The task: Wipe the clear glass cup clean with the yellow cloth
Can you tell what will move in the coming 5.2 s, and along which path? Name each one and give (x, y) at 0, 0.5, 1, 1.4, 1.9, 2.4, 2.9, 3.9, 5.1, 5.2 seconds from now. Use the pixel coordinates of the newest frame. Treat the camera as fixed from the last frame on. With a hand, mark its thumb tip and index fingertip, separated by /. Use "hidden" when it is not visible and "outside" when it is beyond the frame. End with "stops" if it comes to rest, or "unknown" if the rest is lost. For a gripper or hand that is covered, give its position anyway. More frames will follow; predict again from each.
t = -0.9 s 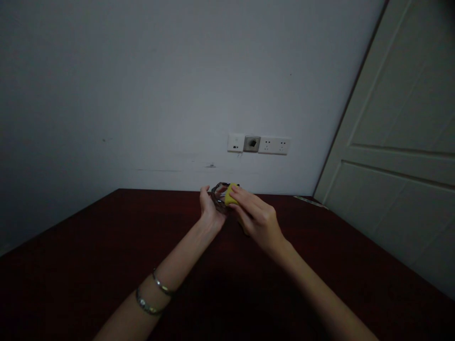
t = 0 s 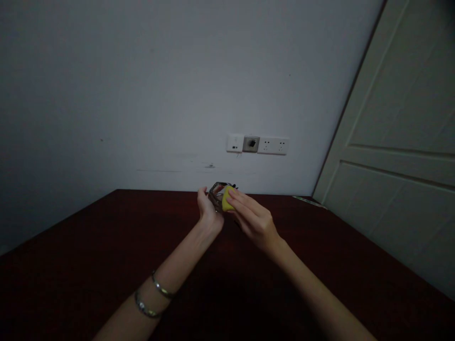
clear glass cup: (220, 197) (239, 215) (233, 206) (233, 205) (229, 196) (229, 199) (227, 200) (233, 214) (238, 205) (236, 204)
yellow cloth: (228, 199) (238, 194) (254, 210) (252, 209) (229, 210) (264, 203) (269, 204) (267, 230) (258, 226) (256, 227)
left hand: (208, 189)/(219, 187) (229, 190)/(243, 199) (221, 188)/(237, 194) (223, 188)/(237, 194) (221, 184)/(234, 190) (222, 182)/(238, 190) (220, 188)/(233, 190) (222, 183)/(245, 197) (225, 189)/(239, 196) (225, 190)/(238, 198)
right hand: (233, 214)/(224, 199) (242, 202)/(233, 191) (245, 201)/(237, 190) (244, 201)/(233, 190) (237, 222)/(220, 216) (257, 200)/(246, 191) (263, 186)/(259, 182) (243, 202)/(241, 211) (240, 201)/(251, 203) (236, 205)/(248, 207)

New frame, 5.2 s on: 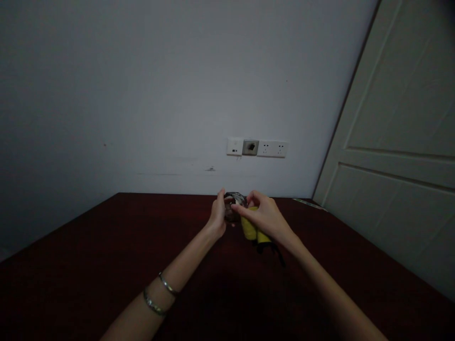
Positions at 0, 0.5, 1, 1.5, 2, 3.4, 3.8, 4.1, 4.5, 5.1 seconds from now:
clear glass cup: (235, 206) (237, 216) (233, 206) (242, 199) (233, 200) (232, 199) (235, 203) (235, 202) (231, 201) (234, 205)
yellow cloth: (255, 227) (264, 206) (246, 199) (256, 197) (250, 202) (238, 204) (248, 201) (249, 203) (242, 202) (251, 205)
left hand: (224, 192)/(237, 199) (235, 194)/(245, 210) (228, 188)/(239, 194) (234, 199)/(241, 188) (242, 223)/(239, 183) (245, 225)/(240, 188) (246, 223)/(241, 192) (245, 223)/(238, 192) (245, 221)/(236, 190) (245, 227)/(239, 191)
right hand: (235, 206)/(247, 208) (269, 179)/(271, 195) (230, 228)/(241, 189) (242, 202)/(257, 180) (253, 196)/(247, 178) (233, 217)/(228, 200) (240, 202)/(237, 186) (241, 200)/(238, 185) (236, 209)/(233, 192) (247, 197)/(246, 182)

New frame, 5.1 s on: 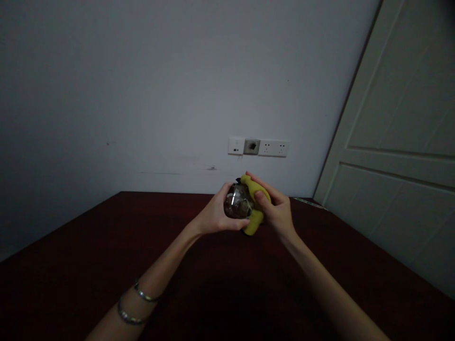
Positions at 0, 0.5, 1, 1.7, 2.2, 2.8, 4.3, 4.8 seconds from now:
clear glass cup: (238, 202) (238, 206) (240, 204) (235, 199) (233, 200) (238, 200) (239, 190) (236, 189)
yellow cloth: (256, 202) (256, 206) (256, 206) (251, 202) (247, 200) (253, 203) (257, 188) (252, 180)
left hand: (250, 224)/(243, 188) (248, 228)/(245, 192) (248, 225)/(245, 188) (249, 220)/(242, 192) (246, 221)/(242, 189) (249, 222)/(243, 187) (255, 214)/(246, 187) (253, 211)/(242, 178)
right hand: (251, 194)/(251, 179) (248, 195)/(245, 182) (248, 190)/(246, 178) (245, 201)/(245, 184) (241, 209)/(238, 190) (245, 201)/(243, 184) (244, 200)/(251, 162) (261, 182)/(246, 166)

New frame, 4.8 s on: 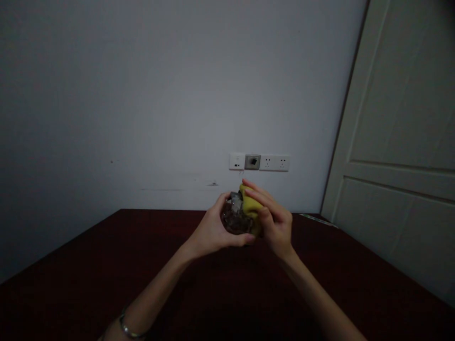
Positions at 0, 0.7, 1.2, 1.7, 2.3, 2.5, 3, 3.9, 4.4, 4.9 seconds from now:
yellow cloth: (252, 206) (247, 215) (247, 213) (249, 212) (243, 219) (247, 212) (254, 220) stops
left hand: (254, 240)/(242, 200) (253, 239)/(245, 194) (252, 241)/(246, 201) (254, 240)/(246, 206) (252, 235)/(246, 203) (252, 236)/(246, 204) (255, 241)/(246, 212) (252, 237)/(246, 216) (245, 224)/(246, 226) (249, 235)/(243, 206)
right hand: (261, 208)/(245, 190) (234, 226)/(233, 208) (237, 221)/(234, 206) (239, 214)/(236, 202) (233, 231)/(226, 216) (238, 219)/(232, 206) (248, 211)/(244, 201) (253, 204)/(245, 196) (234, 239)/(239, 192) (239, 217)/(242, 190)

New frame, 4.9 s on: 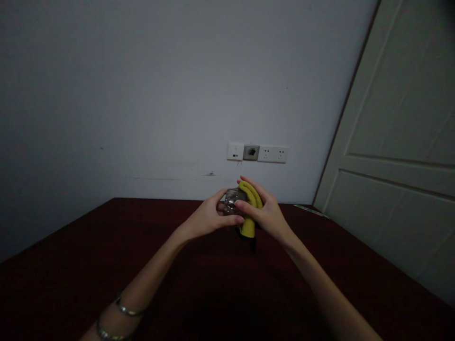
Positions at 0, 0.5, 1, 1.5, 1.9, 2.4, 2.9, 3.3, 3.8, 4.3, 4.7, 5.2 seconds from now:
yellow cloth: (250, 208) (245, 203) (242, 200) (243, 200) (251, 207) (245, 194) (250, 208) (251, 207) (252, 209) (250, 204) (252, 203) (246, 206)
left hand: (245, 221)/(240, 193) (245, 224)/(237, 184) (244, 219)/(235, 181) (246, 221)/(239, 183) (247, 227)/(241, 185) (243, 219)/(237, 186) (250, 222)/(238, 186) (249, 219)/(238, 187) (250, 218)/(236, 187) (243, 205)/(240, 194) (245, 229)/(234, 182) (245, 225)/(236, 185)
right hand: (235, 203)/(239, 177) (239, 200)/(233, 191) (232, 211)/(229, 199) (235, 210)/(232, 198) (245, 194)/(241, 186) (236, 205)/(230, 194) (246, 195)/(243, 186) (247, 192)/(245, 182) (251, 190)/(243, 181) (231, 216)/(245, 173) (239, 202)/(246, 174) (242, 203)/(235, 185)

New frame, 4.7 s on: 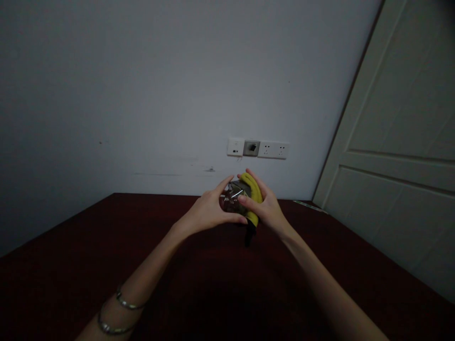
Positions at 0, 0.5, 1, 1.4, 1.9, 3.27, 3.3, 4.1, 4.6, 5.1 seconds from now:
clear glass cup: (235, 198) (230, 198) (235, 202) (237, 200) (234, 200) (236, 197) (236, 197) (227, 194) (227, 193) (234, 197)
yellow cloth: (252, 197) (246, 200) (251, 198) (253, 204) (250, 203) (251, 204) (251, 204) (243, 201) (243, 200) (250, 203)
left hand: (245, 222)/(234, 177) (245, 219)/(236, 180) (247, 227)/(240, 178) (248, 226)/(240, 180) (246, 221)/(240, 184) (247, 216)/(239, 186) (247, 216)/(239, 186) (244, 211)/(235, 182) (244, 212)/(236, 181) (247, 216)/(237, 185)
right hand: (239, 196)/(246, 169) (243, 197)/(235, 179) (243, 194)/(237, 183) (246, 186)/(240, 179) (239, 193)/(233, 184) (248, 186)/(243, 175) (248, 185)/(243, 175) (238, 204)/(229, 196) (238, 203)/(229, 193) (247, 199)/(241, 190)

